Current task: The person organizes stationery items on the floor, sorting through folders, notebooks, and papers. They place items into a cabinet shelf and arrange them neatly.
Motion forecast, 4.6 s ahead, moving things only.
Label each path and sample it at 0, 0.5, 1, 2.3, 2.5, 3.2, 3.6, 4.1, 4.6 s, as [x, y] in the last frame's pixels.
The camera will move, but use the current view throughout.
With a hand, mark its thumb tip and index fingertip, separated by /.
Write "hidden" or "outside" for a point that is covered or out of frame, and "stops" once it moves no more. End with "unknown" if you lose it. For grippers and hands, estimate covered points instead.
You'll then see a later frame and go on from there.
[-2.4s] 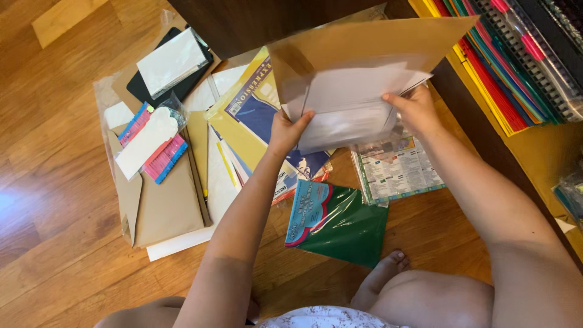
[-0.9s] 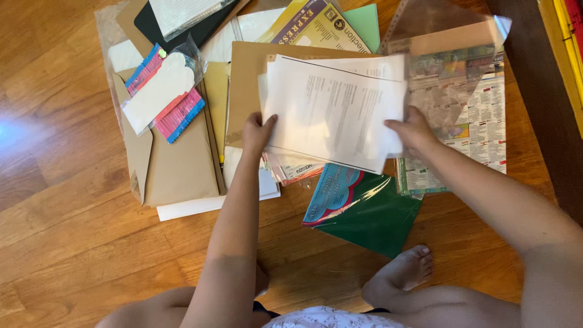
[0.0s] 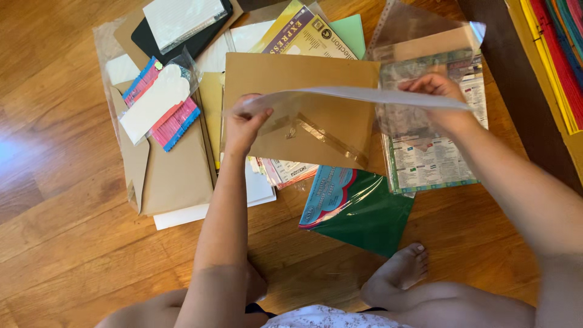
taped brown envelope: [301, 114] [301, 114] [301, 114] [301, 114] [301, 114] [296, 76] [302, 84] [306, 79] [318, 61]
printed papers in plastic sleeves: [346, 95] [345, 72] [324, 109] [349, 140] [349, 143] [383, 117] [417, 80] [428, 83] [390, 161]
clear plastic sheet protector: [424, 55] [424, 55] [429, 76] hidden hidden hidden hidden hidden hidden
left hand: [270, 111]/[263, 102] [277, 96]/[275, 93] [273, 129]/[272, 120] [288, 118]/[293, 111] [290, 124]/[294, 118] [281, 129]/[280, 109] [292, 136]/[284, 129] [338, 149]/[341, 137] [295, 113]/[297, 89]
right hand: [408, 93]/[410, 89] [416, 81]/[418, 76] [432, 104]/[466, 92] [383, 116]/[368, 108] [380, 112]/[369, 107] [416, 107]/[412, 97] [457, 77]/[453, 70] [468, 88]/[466, 81] [423, 167]/[417, 158]

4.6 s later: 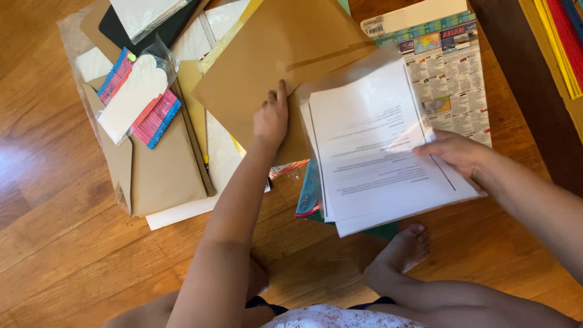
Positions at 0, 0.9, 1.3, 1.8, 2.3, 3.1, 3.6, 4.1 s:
taped brown envelope: [278, 59] [296, 57] [299, 64] [320, 75] [312, 102] [304, 110] [292, 111] [294, 108]
printed papers in plastic sleeves: [383, 148] [374, 91] [360, 92] [365, 78] [350, 89] hidden hidden hidden
stack of tan envelopes: [162, 166] [162, 166] [162, 166] [162, 166] [162, 166] [162, 166] [141, 179] [118, 185]
left hand: [279, 107]/[277, 81] [312, 110]/[315, 82] [320, 113]/[322, 83] [340, 118]/[345, 87] [265, 117]/[264, 110] [272, 131]/[270, 121] [173, 189]/[161, 213] [189, 189]/[198, 185]
right hand: [417, 152]/[410, 141] [398, 100]/[396, 90] [362, 103]/[358, 93] [348, 104]/[344, 96] [355, 102]/[353, 91] [353, 102]/[344, 99] [265, 148]/[255, 131] [185, 161]/[196, 145]

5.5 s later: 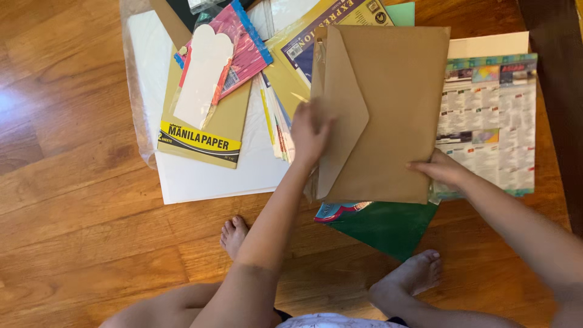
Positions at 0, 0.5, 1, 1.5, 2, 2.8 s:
stack of tan envelopes: [381, 114] [371, 113] [350, 102] [384, 96] stops
large white paper stack in plastic: [223, 150] [223, 150] [223, 150] [193, 158] [169, 158] outside
left hand: [333, 119]/[317, 102] [328, 126]/[319, 117] [241, 129]/[227, 125] [152, 170]/[148, 176] [180, 164]/[182, 159] [8, 195]/[24, 144]
right hand: [407, 164]/[411, 149] [406, 123]/[405, 122] [339, 111]/[346, 80] [241, 160]/[228, 137] [222, 144]/[217, 131] [139, 110]/[142, 112]

